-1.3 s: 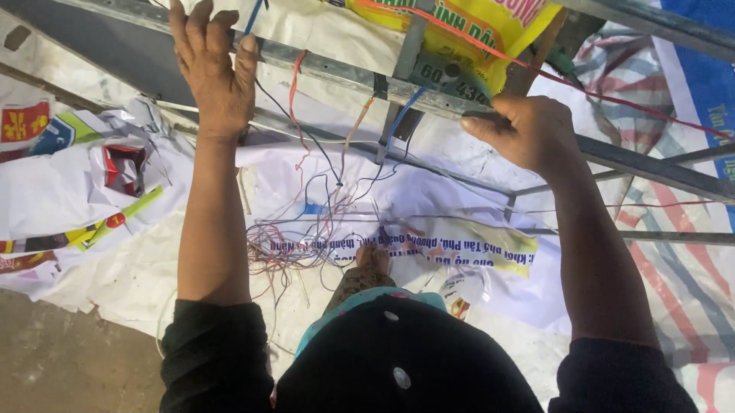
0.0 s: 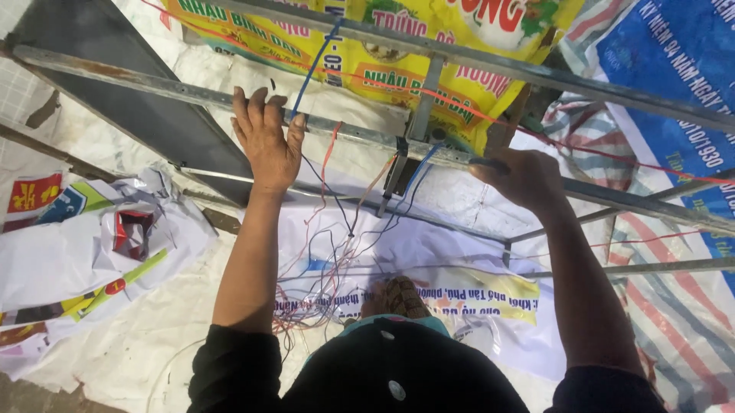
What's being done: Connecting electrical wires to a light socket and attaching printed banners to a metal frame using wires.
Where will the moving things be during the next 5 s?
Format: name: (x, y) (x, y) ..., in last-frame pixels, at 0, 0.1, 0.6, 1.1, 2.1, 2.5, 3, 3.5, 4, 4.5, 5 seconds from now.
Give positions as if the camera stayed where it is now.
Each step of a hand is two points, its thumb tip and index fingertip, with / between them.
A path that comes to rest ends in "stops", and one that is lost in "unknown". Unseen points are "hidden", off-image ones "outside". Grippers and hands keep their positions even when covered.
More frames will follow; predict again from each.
short red wire: (325, 161) (325, 161) hidden hidden (334, 154) (336, 151) (340, 150) (340, 151) (341, 149) (345, 147) (345, 144)
left hand: (302, 115)/(288, 100) (304, 118)/(287, 101) (340, 150)/(349, 128) (333, 158)/(344, 124) (333, 177)/(323, 160) (329, 169)/(334, 160) (337, 162)/(348, 172) (336, 163)/(349, 172) (337, 165)/(326, 158) (355, 152)/(345, 137) (350, 148)/(346, 144)
right hand: (478, 173)/(497, 176) (476, 173)/(498, 177) (479, 172)/(503, 182) (479, 169)/(504, 181) (332, 126)/(338, 127) (329, 135)/(341, 132) (333, 130)/(337, 132) (335, 130)/(332, 130) (334, 133)/(339, 126) (336, 133)/(341, 130) (338, 127)/(350, 129)

